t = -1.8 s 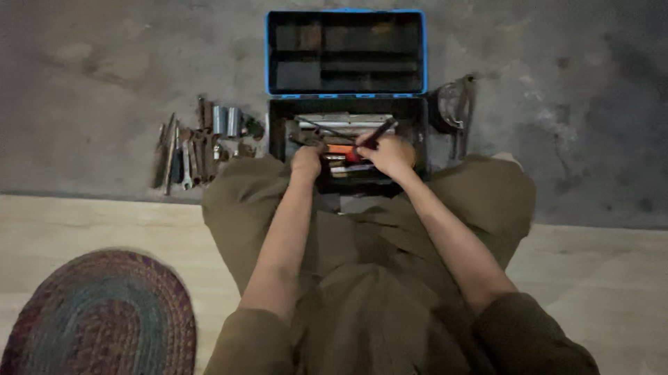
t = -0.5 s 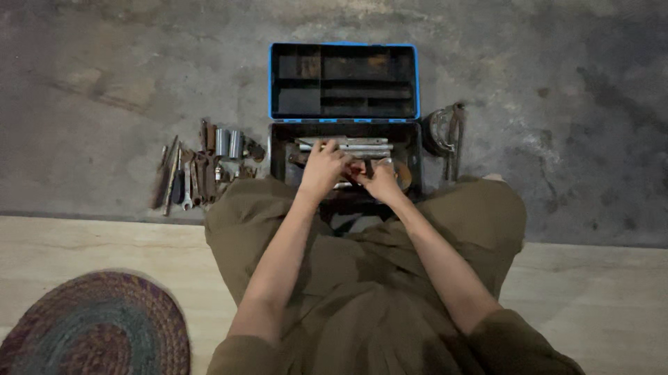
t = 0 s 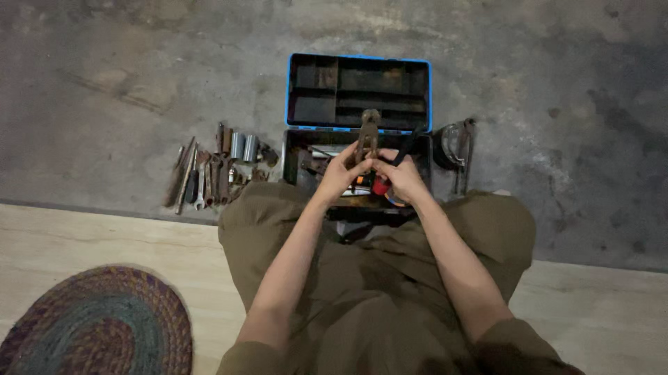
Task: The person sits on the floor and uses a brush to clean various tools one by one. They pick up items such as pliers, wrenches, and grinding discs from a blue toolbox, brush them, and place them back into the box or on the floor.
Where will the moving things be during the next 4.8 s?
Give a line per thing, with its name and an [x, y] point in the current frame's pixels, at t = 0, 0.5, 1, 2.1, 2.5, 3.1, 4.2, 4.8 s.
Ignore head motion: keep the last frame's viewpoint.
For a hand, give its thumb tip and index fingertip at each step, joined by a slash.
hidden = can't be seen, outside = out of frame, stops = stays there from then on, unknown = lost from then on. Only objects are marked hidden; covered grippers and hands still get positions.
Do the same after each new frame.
black brush with red collar: [395, 164] [418, 140] [395, 138] [401, 138] [409, 135] [415, 150] [374, 150] [395, 142]
rusty long-handled pincers: [366, 148] [356, 161] [356, 162] [358, 159] [354, 157] [340, 147] stops
left hand: [370, 163]/[363, 145] [350, 159]/[358, 157] [349, 156]/[361, 153] [350, 152]/[364, 146] [338, 148]/[351, 139] [321, 146]/[331, 131] [317, 141]/[336, 130] [316, 139]/[330, 128]
right hand: [372, 161]/[369, 160] [408, 124]/[407, 129] [371, 133]/[373, 132] [377, 132]/[381, 125] [390, 133]/[392, 127] [403, 141]/[405, 137] [365, 151]/[366, 146] [380, 142]/[382, 147]

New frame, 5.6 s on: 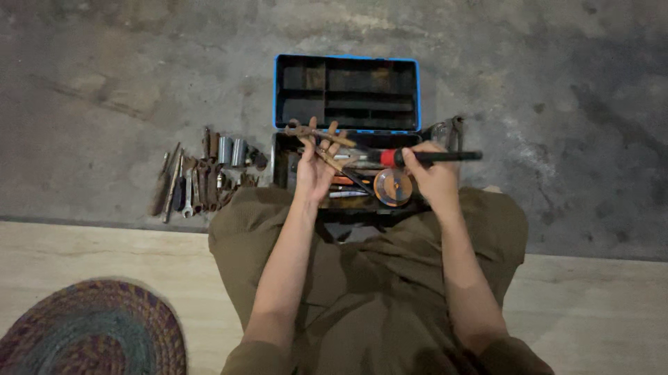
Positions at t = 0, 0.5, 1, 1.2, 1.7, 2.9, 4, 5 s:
black brush with red collar: [424, 156] [413, 154] [398, 154] [390, 137] [389, 141] [393, 149] [403, 147] [389, 148]
rusty long-handled pincers: [326, 146] [332, 146] [340, 149] [346, 155] [351, 164] [348, 168] [351, 157] [338, 163]
left hand: [305, 139]/[313, 119] [306, 139]/[318, 118] [316, 143]/[332, 127] [323, 142]/[344, 130] [329, 145]/[352, 138] [340, 148]/[342, 146] [341, 149]/[340, 145] [323, 145]/[325, 140]
right hand: [404, 152]/[409, 157] [402, 149]/[401, 155] [384, 147]/[386, 153] [382, 138]/[382, 135] [367, 142]/[372, 138] [376, 143]/[381, 138] [384, 140]/[390, 142] [376, 146]/[374, 144]

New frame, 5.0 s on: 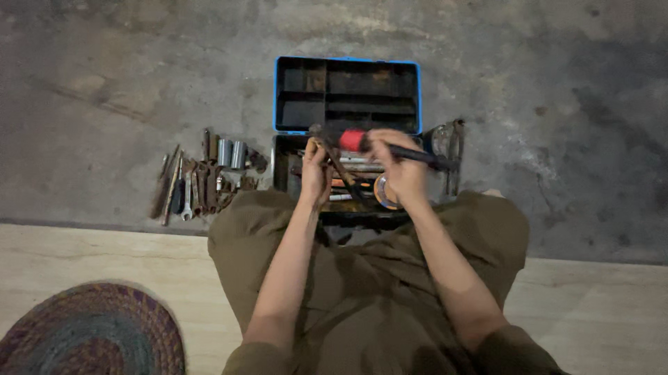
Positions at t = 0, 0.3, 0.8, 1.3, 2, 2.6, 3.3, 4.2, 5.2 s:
black brush with red collar: [388, 149] [375, 155] [374, 171] [386, 145] [388, 142] [421, 134] [497, 155] [461, 154] [409, 159]
rusty long-handled pincers: [337, 164] [335, 165] [323, 163] [345, 163] [348, 159] [368, 133] [487, 131] [467, 154] [467, 154]
left hand: [322, 146]/[324, 142] [319, 146]/[320, 142] [302, 144]/[306, 136] [324, 147]/[333, 143] [327, 149]/[327, 141] [340, 120]/[346, 105] [470, 116]/[463, 112] [321, 181]/[319, 181] [322, 165]/[326, 156]
right hand: [376, 147]/[374, 145] [359, 154]/[361, 148] [361, 168]/[365, 165] [372, 139]/[370, 134] [372, 137]/[377, 138] [413, 138]/[411, 121] [474, 145]/[473, 147] [450, 154]/[463, 158] [397, 149]/[395, 159]

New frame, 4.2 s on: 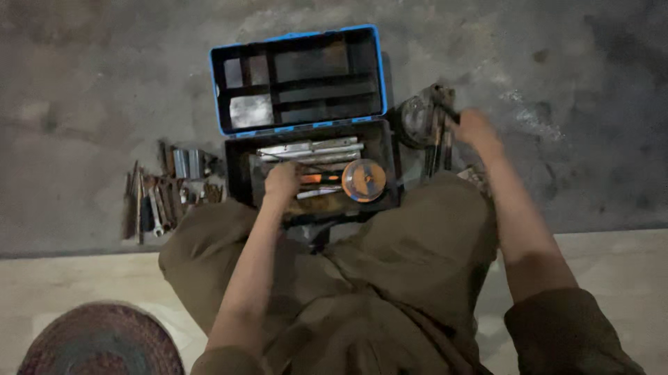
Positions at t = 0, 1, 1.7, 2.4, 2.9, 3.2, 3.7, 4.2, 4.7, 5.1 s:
black brush with red collar: [457, 121] [376, 146] [363, 156] [334, 160] [331, 149] [292, 167] [315, 187] [404, 156] [399, 155] [333, 169]
long thin metal rod: [305, 166] [305, 166] [311, 165] [271, 175] [268, 152] [264, 150] [263, 155] [279, 146] [270, 152] [276, 166]
orange grinding disc: [363, 180] [363, 180] [367, 183] [362, 189] [358, 194] stops
left hand: [298, 171]/[297, 170] [295, 155]/[298, 145] [290, 154]/[297, 147] [238, 163]/[229, 147] [224, 166]/[228, 154] [229, 167]/[229, 155] [226, 165]/[230, 156] [211, 167]/[215, 159] [209, 165]/[211, 158] [213, 154]/[198, 133]
right hand: [444, 122]/[461, 125] [360, 138]/[362, 146] [344, 153]/[353, 147] [335, 166]/[329, 151] [333, 133]/[325, 131] [281, 165]/[282, 159] [298, 175]/[302, 172] [391, 140]/[392, 141] [390, 131]/[390, 116] [319, 166]/[315, 157]

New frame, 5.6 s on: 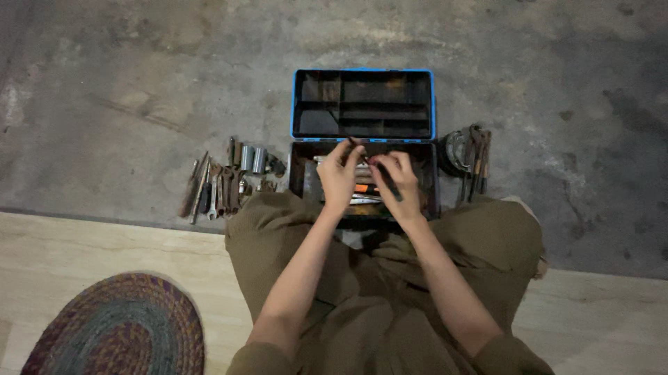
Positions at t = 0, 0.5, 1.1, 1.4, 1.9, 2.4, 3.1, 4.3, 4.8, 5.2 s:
black brush with red collar: [386, 178] [407, 138] [407, 128] [402, 153] [385, 186] [403, 170] [410, 138] [422, 187] [409, 170] [443, 144]
long thin metal rod: [365, 162] [368, 180] [366, 187] [362, 192] [272, 99] [274, 110] [311, 56] [371, 138] [348, 76] [424, 67]
left hand: [359, 149]/[357, 143] [359, 151]/[361, 147] [360, 160]/[362, 153] [334, 149]/[339, 142] [329, 147]/[343, 149] [280, 128]/[264, 122] [321, 138]/[324, 129] [372, 185]/[378, 174] [389, 154]/[393, 146] [428, 144]/[426, 137]
right hand: [377, 171]/[379, 162] [391, 135]/[394, 129] [385, 124]/[386, 116] [387, 146]/[387, 141] [376, 181]/[379, 177] [393, 165]/[397, 163] [397, 144]/[401, 134] [411, 186]/[416, 182] [407, 171]/[411, 157] [428, 156]/[439, 144]

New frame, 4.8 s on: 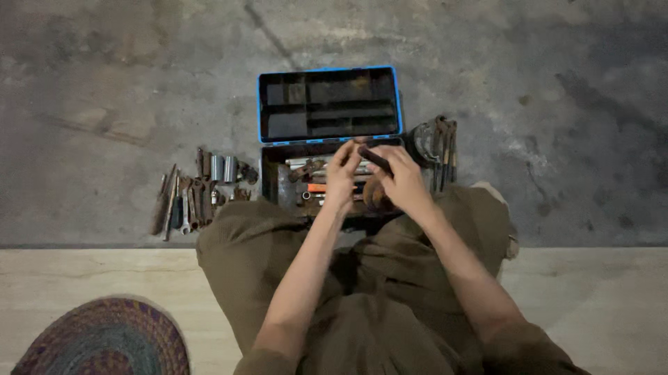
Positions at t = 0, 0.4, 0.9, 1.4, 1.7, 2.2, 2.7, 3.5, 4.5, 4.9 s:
black brush with red collar: [376, 160] [408, 134] [441, 172] [432, 163] [426, 138] [380, 137] [367, 152] [351, 179] [366, 188] [351, 192]
long thin metal rod: [297, 71] [368, 57] [426, 116] [416, 123] [418, 131] stops
short rusty wrench: [307, 170] [307, 170] [307, 170] [292, 166] [295, 173] [306, 166] [299, 171] [296, 167] [281, 160] [269, 158]
left hand: [356, 147]/[361, 140] [393, 135]/[391, 128] [301, 188]/[304, 176] [284, 193]/[279, 183] [285, 190]/[281, 183] [309, 179]/[309, 178] [313, 185]/[314, 177] [311, 182]/[311, 176] [298, 173]/[304, 165] [289, 170]/[304, 158]
right hand: [373, 162]/[376, 148] [394, 146]/[404, 134] [436, 180]/[442, 178] [424, 175]/[431, 178] [430, 143]/[431, 147] [366, 145]/[367, 134] [357, 148]/[363, 149] [336, 175]/[341, 171] [354, 183]/[358, 179] [339, 191]/[341, 184]

